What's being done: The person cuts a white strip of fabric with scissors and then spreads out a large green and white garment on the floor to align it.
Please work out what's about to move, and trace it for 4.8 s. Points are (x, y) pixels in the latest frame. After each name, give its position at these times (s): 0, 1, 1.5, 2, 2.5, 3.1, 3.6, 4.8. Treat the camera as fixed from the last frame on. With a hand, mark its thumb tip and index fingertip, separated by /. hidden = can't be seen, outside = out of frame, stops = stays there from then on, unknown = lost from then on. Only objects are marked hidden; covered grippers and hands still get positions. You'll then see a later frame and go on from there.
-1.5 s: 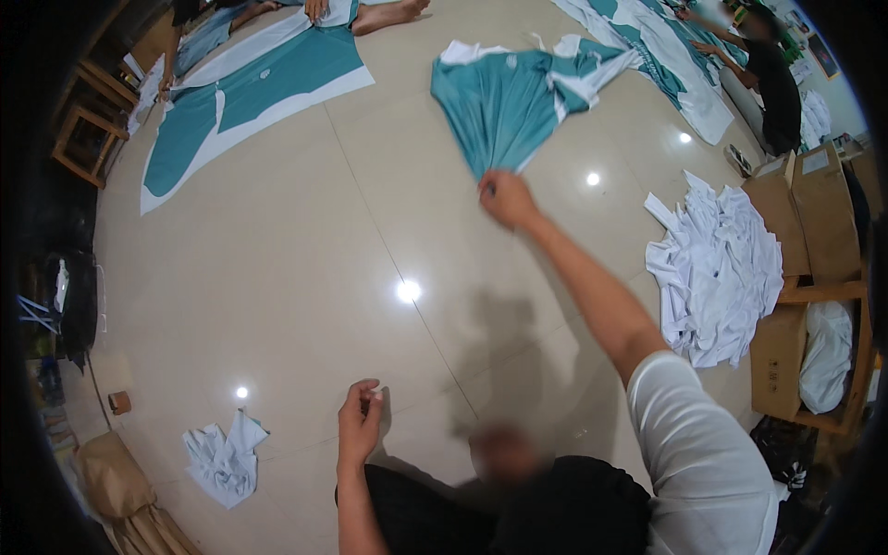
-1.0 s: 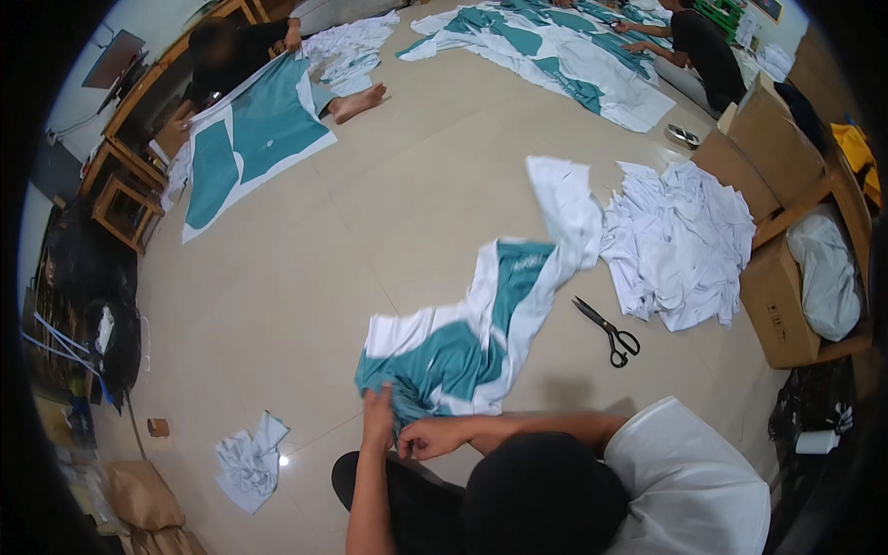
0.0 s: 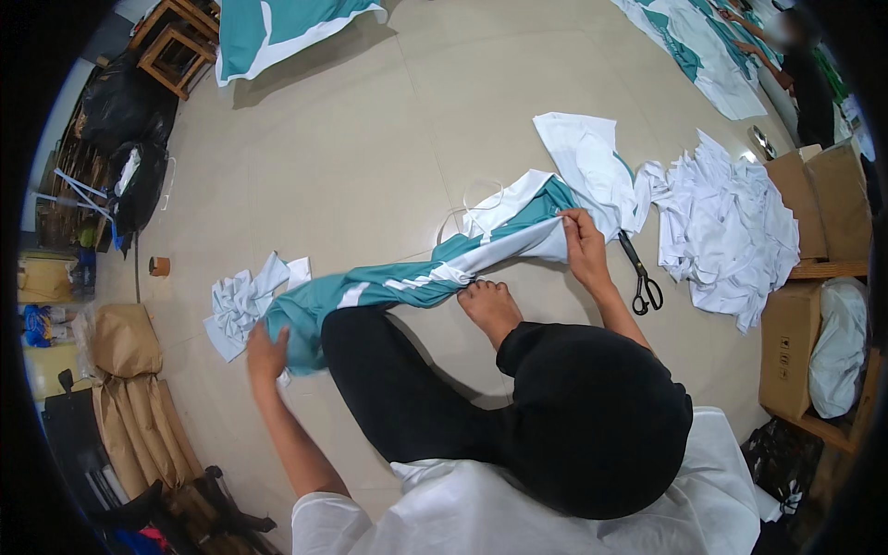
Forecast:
large teal and white printed fabric: (444, 271) (408, 259) (378, 341) (434, 312) (438, 330) (433, 333) (438, 330) (434, 293)
small crumpled pale cloth bundle: (243, 302) (243, 302) (243, 302) (243, 302) (244, 315) (239, 356) (248, 342) (252, 418)
left hand: (285, 328)/(261, 320) (282, 321)/(279, 306) (185, 437)/(174, 417) (285, 305)/(273, 300) (258, 320)/(230, 326) (224, 372)/(211, 375) (262, 358)/(240, 359) (231, 332)/(244, 321)
right hand: (568, 219)/(561, 215) (595, 216)/(590, 206) (623, 182)/(622, 193) (563, 223)/(560, 197) (579, 254)/(573, 237) (568, 247)/(563, 236) (573, 261)/(566, 237) (559, 280)/(563, 290)

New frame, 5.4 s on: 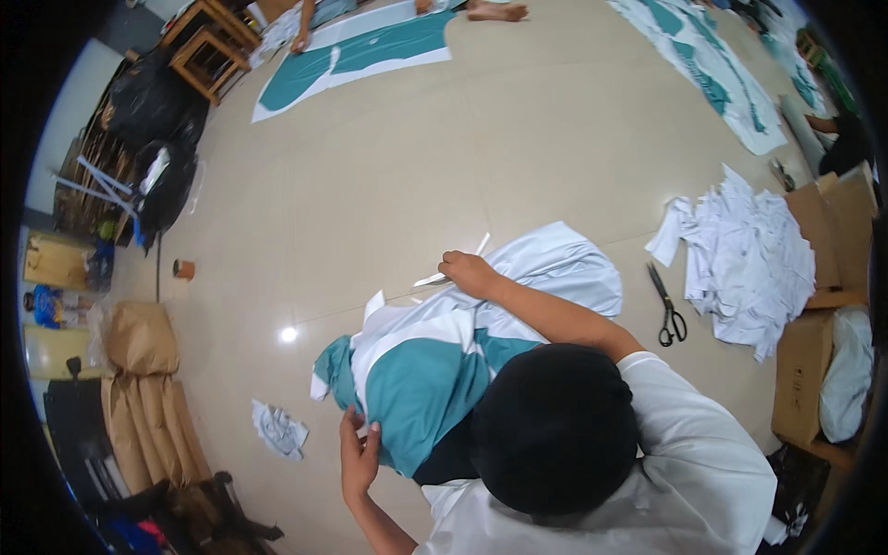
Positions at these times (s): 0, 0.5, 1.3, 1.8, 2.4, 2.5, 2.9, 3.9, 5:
large teal and white printed fabric: (458, 340) (505, 323) (514, 295) (492, 275) (415, 138) (360, 84) (353, 40) (447, 199) (413, 222)
thin white fabric strip: (447, 272) (681, 216) hidden hidden hidden hidden hidden hidden hidden
left hand: (374, 427)/(351, 407) (383, 383)/(373, 369) (403, 368)/(402, 367) (347, 379)/(341, 365) (109, 255)/(102, 221) (67, 241)/(60, 208) unknown
right hand: (450, 272)/(445, 269) (729, 200)/(727, 195) (477, 363)/(445, 318) (622, 263)/(577, 242) outside unknown

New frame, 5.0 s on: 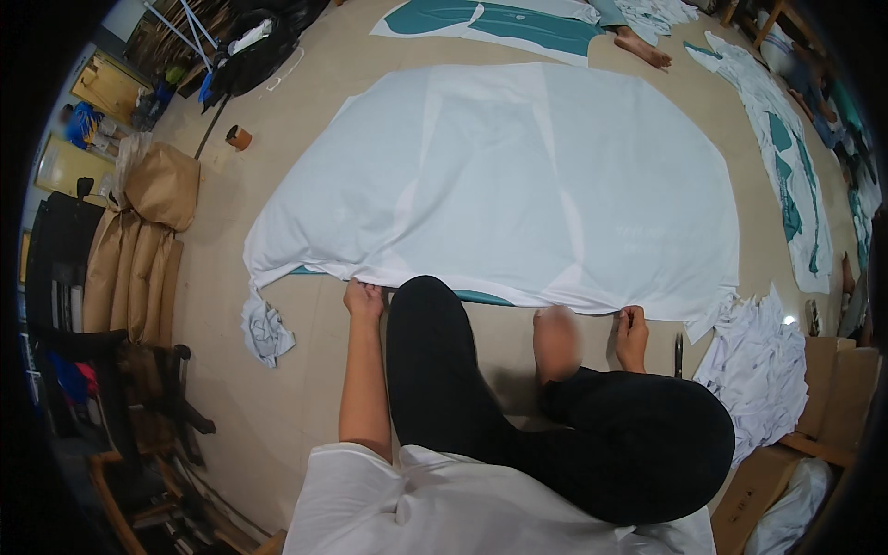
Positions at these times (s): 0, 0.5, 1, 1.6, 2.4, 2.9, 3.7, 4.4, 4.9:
large teal and white printed fabric: (493, 194) (494, 185) (525, 232) (531, 255) (579, 250) (552, 235) (535, 200) (502, 213) (626, 97)
left hand: (358, 270)/(367, 267) (361, 247)/(366, 246) (416, 374)/(430, 345) (451, 243)/(452, 231) (477, 170)/(479, 165) (314, 145)/(313, 146) (515, 275)/(518, 264) (304, 326)/(308, 307) (120, 112)/(122, 104)
right hand: (625, 313)/(625, 315) (621, 297)/(619, 296) (645, 318)/(639, 310) (579, 342)/(578, 351) (605, 339)/(592, 337) (589, 343)/(575, 343) (569, 315)/(588, 276) (677, 237)/(666, 228) unknown

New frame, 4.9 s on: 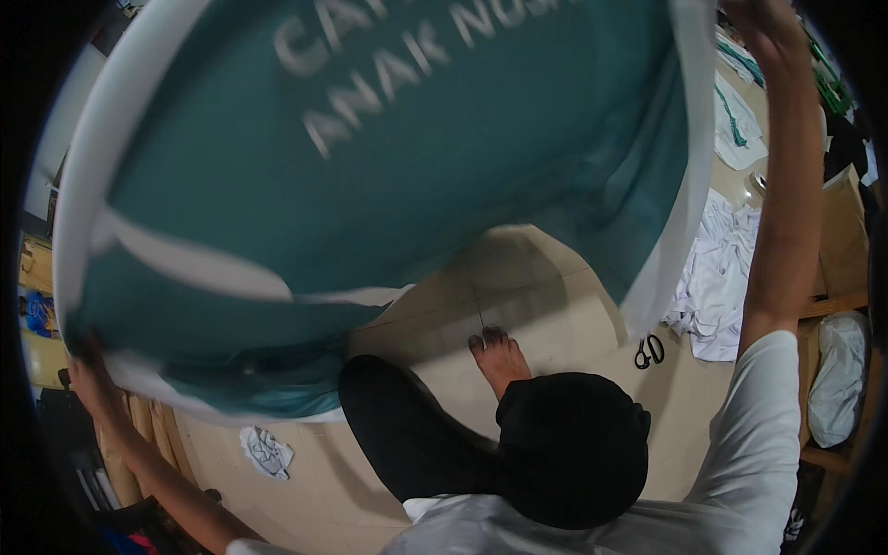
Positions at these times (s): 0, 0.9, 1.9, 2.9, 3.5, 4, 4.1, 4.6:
large teal and white printed fabric: (388, 173) (402, 241) (425, 245) (419, 267) stops
white fabric offcut: (633, 248) (633, 248) (633, 248) (633, 248) (628, 228) (649, 218) stops
left hand: (81, 339)/(78, 329) (239, 160)/(234, 149) (286, 292)/(272, 280) (312, 357)/(295, 342) (349, 311)/(333, 289) (386, 247)/(369, 228) (383, 241)/(366, 222) unknown

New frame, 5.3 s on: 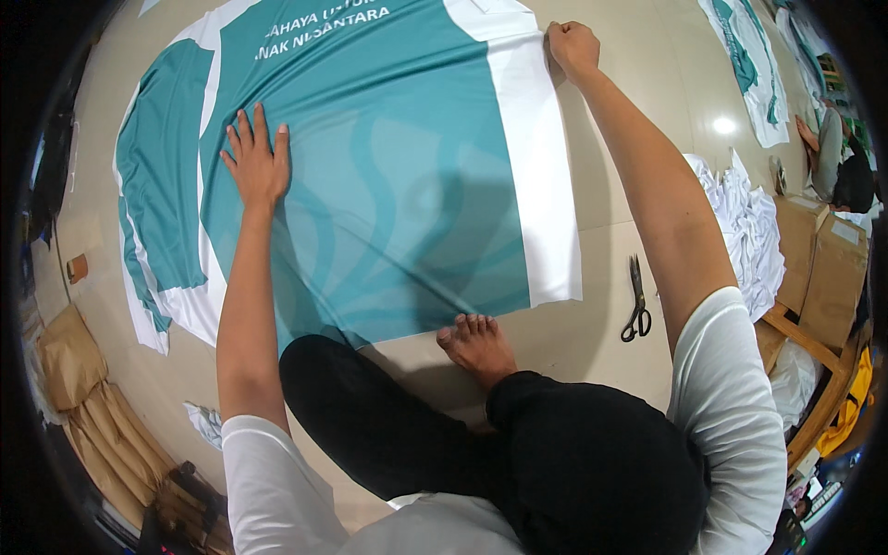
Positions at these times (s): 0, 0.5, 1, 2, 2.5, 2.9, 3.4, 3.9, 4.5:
large teal and white printed fabric: (354, 173) (362, 176) (356, 197) stops
black tailor scissors: (637, 301) (637, 301) (637, 301) (638, 304) (569, 362) (545, 337) (543, 333) stops
left hand: (280, 128)/(256, 106) (319, 49)/(312, 24) (363, 90)/(346, 53) (470, 255)/(464, 212) (476, 253)/(468, 210) unknown
right hand: (549, 27)/(553, 34) (502, 21)/(500, 10) (530, 95)/(538, 62) (629, 323)/(639, 310) (477, 350)/(473, 344) (496, 356)/(503, 351) (530, 349)/(534, 353) (529, 349)/(533, 356) (527, 336)/(534, 346)

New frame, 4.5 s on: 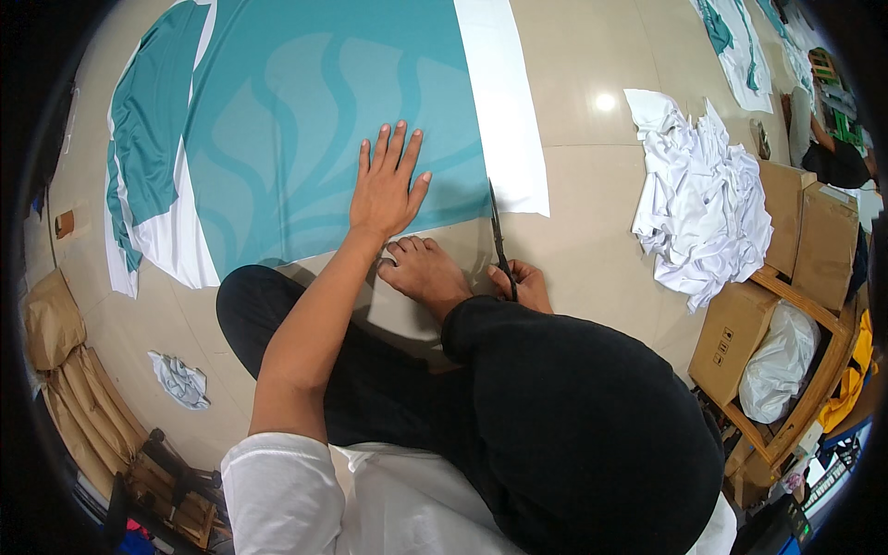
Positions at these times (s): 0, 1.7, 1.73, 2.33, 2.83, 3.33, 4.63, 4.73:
black tailor scissors: (498, 240) (495, 210) (495, 210) (492, 198) (491, 187) (488, 177) (486, 163) (486, 158)
right hand: (489, 268)/(499, 281) (485, 235)/(496, 249) (485, 235)/(496, 249) (481, 223)/(494, 239) (480, 212)/(493, 227) (478, 203)/(492, 218) (474, 187)/(488, 201) (474, 182)/(488, 196)

